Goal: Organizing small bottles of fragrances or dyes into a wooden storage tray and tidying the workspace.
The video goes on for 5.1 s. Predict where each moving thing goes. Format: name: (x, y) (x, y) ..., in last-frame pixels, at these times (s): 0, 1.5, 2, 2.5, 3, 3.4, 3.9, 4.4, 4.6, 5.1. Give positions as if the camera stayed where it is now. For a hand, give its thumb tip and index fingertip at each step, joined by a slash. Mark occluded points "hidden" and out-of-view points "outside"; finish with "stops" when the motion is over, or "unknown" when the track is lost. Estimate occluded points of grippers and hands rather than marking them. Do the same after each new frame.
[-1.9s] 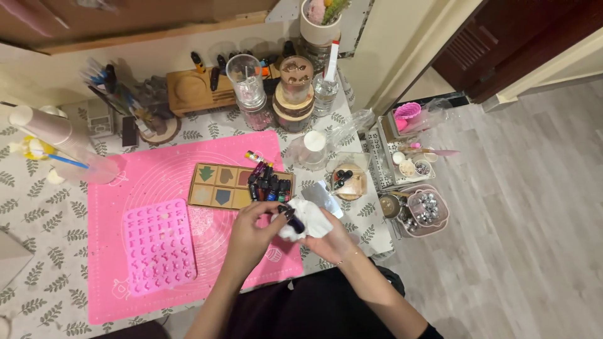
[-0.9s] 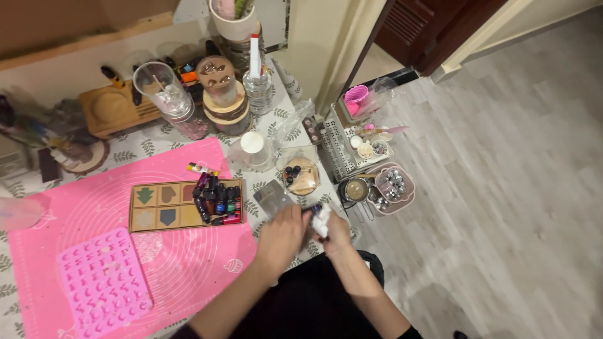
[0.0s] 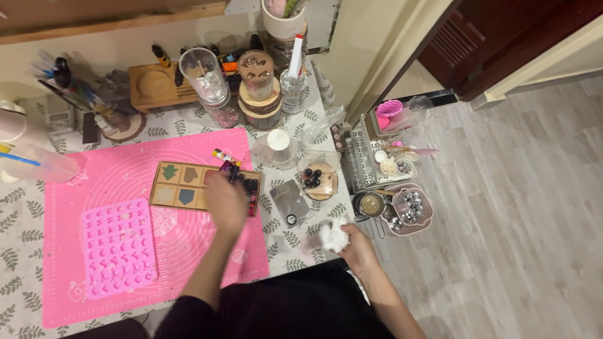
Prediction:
white tissue: (334, 235) (306, 202) (359, 223) (365, 240) (321, 230) (286, 208) (295, 200) (334, 218) (388, 227) (387, 248)
small dark bottle with black cap: hidden (301, 221) (334, 189) hidden hidden hidden hidden hidden hidden hidden
small black bottle: (222, 195) (222, 195) (222, 195) (222, 195) (223, 189) (227, 187) (277, 202) (327, 216) (332, 193) (336, 179)
left hand: (235, 181)/(227, 174) (293, 220)/(297, 227) (331, 189)/(317, 189) (326, 180)/(328, 172) (223, 197)/(204, 193) (229, 197)/(222, 188) (287, 224)/(285, 207) (321, 227)/(314, 220) (332, 199)/(325, 192) (337, 191)/(332, 173)
right hand: (345, 226)/(338, 221) (319, 195)/(313, 208) (371, 211)/(369, 215) (380, 230)/(375, 236) (334, 215)/(317, 215) (304, 202)/(292, 198) (292, 203)/(283, 202) (346, 206)/(330, 212) (402, 219)/(389, 220) (399, 239)/(382, 240)

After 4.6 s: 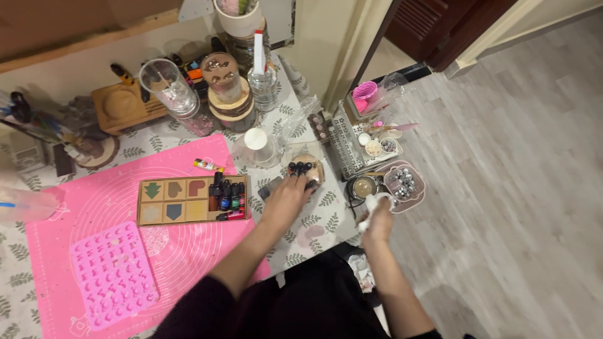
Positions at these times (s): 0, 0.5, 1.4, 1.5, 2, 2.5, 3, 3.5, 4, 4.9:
white tissue: (373, 208) (376, 228) (284, 182) (266, 183) (271, 196) (301, 206) (353, 223) (353, 230) (342, 208) (318, 164)
small black bottle: (310, 185) (312, 170) hidden hidden hidden hidden hidden hidden hidden hidden
small bottle with dark blue label: (218, 180) (218, 180) (267, 189) (271, 190) (264, 205) (294, 218) (325, 170) hidden hidden hidden
left hand: (311, 191)/(302, 185) (314, 182)/(306, 164) (258, 202)/(257, 191) (264, 204)/(263, 194) (262, 210)/(248, 207) (281, 217)/(271, 210) (324, 165)/(322, 151) (322, 162)/(322, 136) (248, 218)/(236, 202) (211, 231)/(191, 215)
right hand: (385, 198)/(373, 201) (386, 217)/(370, 222) (291, 188)/(269, 194) (295, 189)/(271, 195) (275, 200)/(269, 189) (308, 202)/(308, 210) (361, 205)/(350, 207) (362, 212)/(353, 216) (313, 184)/(321, 166) (315, 168)/(316, 152)

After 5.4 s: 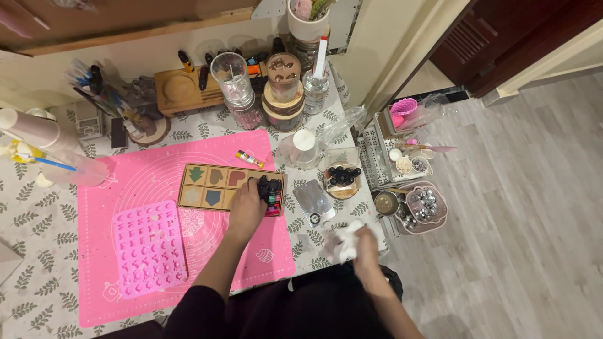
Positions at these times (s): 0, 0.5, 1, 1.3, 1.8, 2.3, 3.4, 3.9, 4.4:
white tissue: (347, 240) (310, 224) (310, 209) (314, 210) (382, 248) (382, 250) (365, 166) (378, 169) (323, 236)
small bottle with bright blue label: (275, 205) (296, 214) (303, 216) (326, 209) (359, 199) hidden hidden hidden hidden
left hand: (261, 202)/(256, 181) (290, 218)/(289, 200) (299, 217)/(287, 203) (298, 212)/(293, 210) (359, 201)/(349, 195) (357, 182)/(358, 173) (277, 223)/(269, 209) (269, 223)/(260, 210) (280, 214)/(265, 196)
right hand: (360, 226)/(350, 221) (316, 209)/(306, 199) (312, 198)/(304, 213) (309, 207)/(309, 197) (380, 236)/(365, 235) (388, 243)/(379, 243) (361, 168)/(364, 161) (373, 168)/(373, 162) (326, 224)/(314, 227)

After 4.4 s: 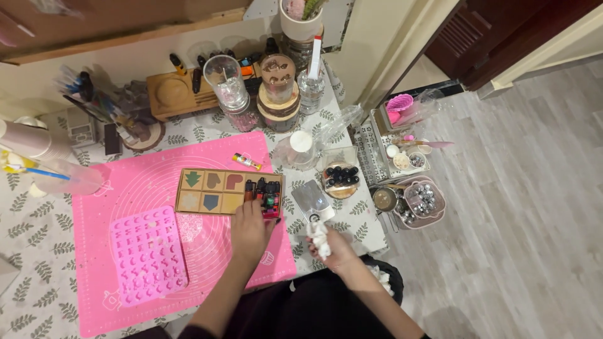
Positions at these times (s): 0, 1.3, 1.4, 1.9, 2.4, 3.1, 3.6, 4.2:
white tissue: (319, 238) hidden hidden hidden (286, 206) (246, 197) (277, 201) (299, 213)
small pink bottle: (269, 215) (302, 219) (303, 219) (296, 224) (289, 215) (225, 249) (224, 191) (248, 184)
small amber bottle: (249, 191) (249, 191) (249, 191) (249, 191) (249, 191) (252, 195) (254, 198) (283, 211)
left hand: (274, 219)/(259, 201) (297, 222)/(303, 233) (297, 224)/(301, 236) (295, 233)/(285, 235) (280, 226)/(285, 236) (222, 252)/(212, 254) (219, 194)/(217, 186) (243, 190)/(233, 160)
right hand: (322, 226)/(310, 230) (307, 193)/(308, 204) (308, 192)/(309, 202) (295, 199)/(307, 212) (295, 196)/(280, 205) (242, 201)/(251, 191) (267, 194)/(272, 191) (290, 210)/(292, 204)

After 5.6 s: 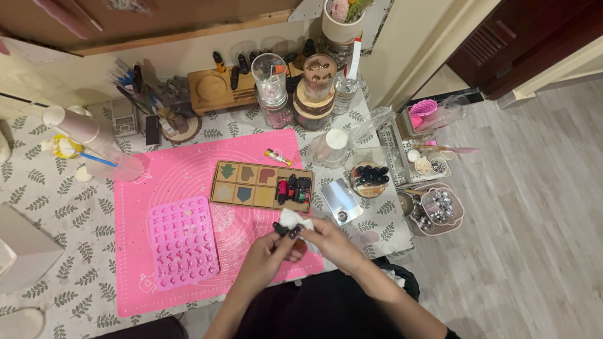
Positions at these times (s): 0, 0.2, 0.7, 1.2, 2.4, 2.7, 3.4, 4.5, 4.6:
white tissue: (295, 223) (300, 217) (302, 226) (304, 218) (293, 227) hidden hidden (311, 230) (317, 221)
small amber bottle: (290, 237) (280, 242) (291, 236) hidden (272, 220) (250, 183) (246, 186) stops
small bottle with red label: (291, 189) (291, 189) (291, 189) (291, 189) (291, 189) hidden hidden (261, 204) (265, 202)
left hand: (291, 236)/(298, 242) (275, 227)/(282, 225) (285, 218)/(284, 194) (304, 233)/(301, 241) (259, 221)/(262, 236) (254, 185)/(240, 189) (235, 215)/(244, 226) (258, 208)/(269, 207) (262, 209)/(272, 204)
right hand: (301, 232)/(293, 232) (316, 213)/(311, 209) (297, 217)/(287, 209) (317, 198)/(306, 217) (286, 205)/(283, 213) (282, 180)/(296, 180) (292, 196)/(285, 182) (305, 205)/(297, 214) (321, 201)/(310, 205)

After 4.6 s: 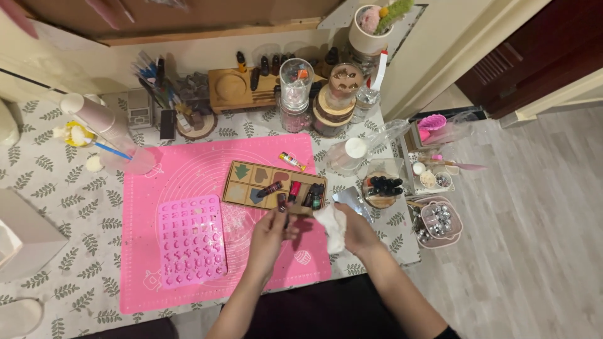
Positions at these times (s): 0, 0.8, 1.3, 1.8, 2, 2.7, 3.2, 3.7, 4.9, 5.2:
white tissue: (332, 226) (296, 198) (317, 186) (300, 221) (296, 225) (278, 238) (266, 219) hidden (322, 227) (305, 254)
small bottle with red label: (282, 203) (305, 204) (299, 199) (297, 230) (292, 223) (267, 227) (251, 229) hidden (305, 193) (305, 193)
small bottle with green label: (317, 199) (317, 199) (317, 199) (317, 199) (317, 199) (317, 199) (317, 199) (324, 200) (293, 225) (298, 230)
left hand: (283, 211)/(291, 206) (303, 223)/(287, 190) (297, 213)/(278, 182) (301, 236)/(287, 193) (287, 227)/(277, 195) (273, 227)/(279, 238) (245, 226)/(252, 235) (288, 201)/(284, 197) (278, 220)/(282, 221) (291, 224)/(289, 223)
right hand: (337, 206)/(326, 209) (309, 210)/(295, 199) (333, 183)/(320, 178) (298, 205)/(301, 216) (298, 202)/(294, 211) (281, 221)/(280, 217) (269, 205)/(268, 201) (317, 204)/(330, 201) (325, 206)/(319, 210) (305, 212)/(294, 217)

